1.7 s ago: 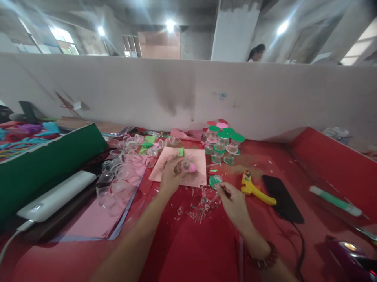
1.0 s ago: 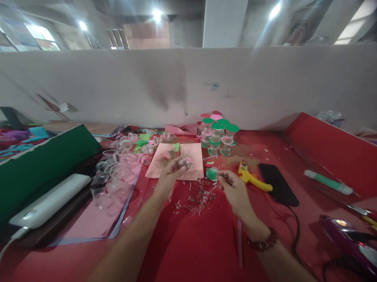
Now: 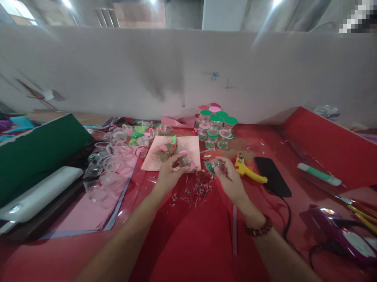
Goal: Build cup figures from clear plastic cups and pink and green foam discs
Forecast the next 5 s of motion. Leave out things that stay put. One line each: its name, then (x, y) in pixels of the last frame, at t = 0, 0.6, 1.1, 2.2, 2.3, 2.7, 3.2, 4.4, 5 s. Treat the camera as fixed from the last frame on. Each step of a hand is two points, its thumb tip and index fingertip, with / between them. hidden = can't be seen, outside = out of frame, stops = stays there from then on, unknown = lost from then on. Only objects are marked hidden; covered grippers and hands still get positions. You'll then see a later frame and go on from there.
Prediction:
clear cup with pink foam disc: (186, 162) (199, 180) (201, 187) (198, 187) stops
clear cup with green foam disc: (213, 166) (216, 167) (221, 166) (180, 154) (183, 156) (193, 167) (182, 156) stops
yellow hot glue gun: (246, 171) (246, 171) (246, 171) (246, 171) (246, 171) (246, 171) (246, 171) (241, 165) (234, 163)
left hand: (190, 167)/(188, 154) (202, 186)/(205, 174) (188, 163)/(189, 171) (184, 158)/(179, 151) (186, 159)/(184, 157) (197, 167)/(194, 167) (178, 156)/(181, 155) (182, 160)/(181, 155) (177, 156)/(184, 159)
right hand: (216, 167)/(215, 160) (224, 161)/(219, 157) (228, 158)/(220, 157) (196, 189)/(194, 187) (195, 186)/(195, 184) (203, 174)/(201, 180) (215, 166)/(213, 176) (248, 171)/(247, 161) (222, 165)/(222, 176)

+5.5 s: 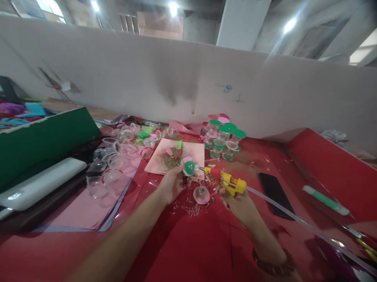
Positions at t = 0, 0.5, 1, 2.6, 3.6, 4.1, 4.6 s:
yellow hot glue gun: (230, 183) (231, 183) (231, 182) (230, 183) (236, 181) (243, 179) (242, 178)
left hand: (184, 162)/(194, 168) (186, 163)/(194, 169) (185, 163)/(193, 168) (185, 162)/(192, 170) (183, 159)/(189, 167) (185, 159)/(185, 162) (193, 167)/(190, 159)
right hand: (218, 186)/(217, 190) (218, 185)/(221, 195) (219, 184)/(223, 197) (216, 187)/(219, 193) (223, 182)/(221, 185) (247, 185)/(242, 179) (245, 186)/(241, 178)

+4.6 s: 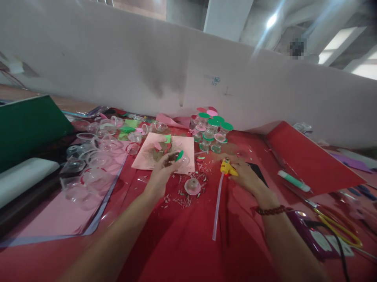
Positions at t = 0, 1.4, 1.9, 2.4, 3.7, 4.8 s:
clear cup with green foam disc: (182, 159) (209, 171) (206, 176) (204, 176) (197, 180) (196, 179)
left hand: (183, 161)/(180, 153) (200, 193)/(194, 186) (197, 192)/(193, 184) (191, 191)/(192, 169) (195, 191)/(192, 188) (191, 190)/(192, 187)
right hand: (232, 176)/(228, 168) (208, 172)/(208, 161) (204, 182)/(207, 164) (202, 181)/(203, 165) (198, 187)/(192, 168) (194, 187)/(193, 167)

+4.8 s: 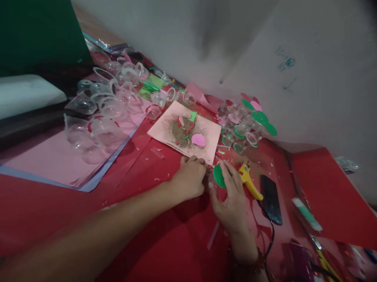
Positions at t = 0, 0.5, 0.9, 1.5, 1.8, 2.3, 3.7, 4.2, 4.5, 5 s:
clear cup with pink foam disc: (208, 179) (211, 182) (210, 182) (208, 181) (207, 181) (207, 182) (205, 176) (201, 173) hidden hidden
clear cup with green foam disc: (219, 176) (221, 176) (221, 177) (220, 179) (220, 180) (213, 177) (211, 166) (207, 167) stops
left hand: (205, 183)/(206, 180) (213, 188)/(208, 181) (207, 182)/(212, 180) (206, 180)/(214, 178) (208, 186)/(210, 184) (211, 190)/(210, 184) (209, 182)/(211, 170) (203, 176)/(206, 171) stops
right hand: (212, 183)/(223, 161) (238, 183)/(241, 161) (205, 173)/(204, 157) (204, 170)/(201, 158) (212, 180)/(215, 156) (218, 173)/(207, 164) (226, 170)/(225, 154) (210, 178)/(206, 158) stops

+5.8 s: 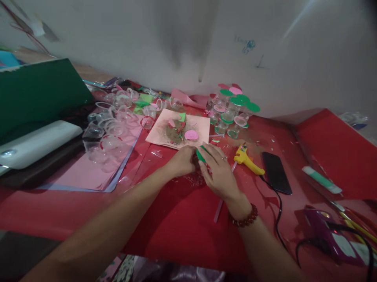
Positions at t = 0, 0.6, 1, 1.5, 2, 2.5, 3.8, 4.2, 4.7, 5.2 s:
clear cup with pink foam disc: hidden (203, 160) (203, 164) (201, 160) (201, 168) (201, 170) (200, 169) (197, 169) (200, 171) (197, 168)
clear cup with green foam disc: (201, 155) (217, 161) (217, 163) (217, 161) (212, 169) (211, 171) (217, 171) (218, 171) (214, 174) (213, 172)
left hand: (198, 166)/(203, 161) (206, 146)/(207, 152) (204, 154)/(200, 160) (205, 148)/(205, 157) (206, 158)/(206, 159) (207, 156)/(205, 160) (206, 151)/(209, 154) (207, 155)/(209, 157) (206, 156)/(205, 160) (206, 155)/(208, 157)
right hand: (202, 163)/(196, 146) (212, 157)/(212, 156) (212, 157)/(211, 160) (214, 155)/(213, 158) (215, 155)/(211, 162) (216, 158)/(213, 166) (219, 159)/(213, 166) (222, 156)/(213, 158) (217, 161)/(209, 168) (217, 159)/(209, 161)

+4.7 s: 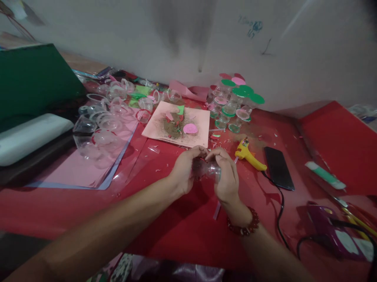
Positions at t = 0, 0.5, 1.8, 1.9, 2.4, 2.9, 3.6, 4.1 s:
clear cup with pink foam disc: (199, 168) (196, 164) (200, 165) (201, 166) (202, 167) (195, 162) (201, 165) (212, 153)
clear cup with green foam disc: (214, 171) (213, 168) (218, 169) (217, 170) (216, 171) (213, 163) (211, 169) (229, 161)
left hand: (205, 151)/(205, 155) (206, 151)/(208, 153) (209, 153)/(209, 155) (210, 155)/(208, 156) (209, 156)/(206, 157) (205, 149)/(207, 151) (208, 149)/(207, 155) (223, 156)/(216, 133)
right hand: (218, 156)/(209, 165) (217, 155)/(209, 156) (220, 155)/(212, 154) (220, 156)/(209, 155) (220, 159)/(209, 162) (216, 158)/(211, 147) (215, 157)/(208, 157) (232, 150)/(228, 149)

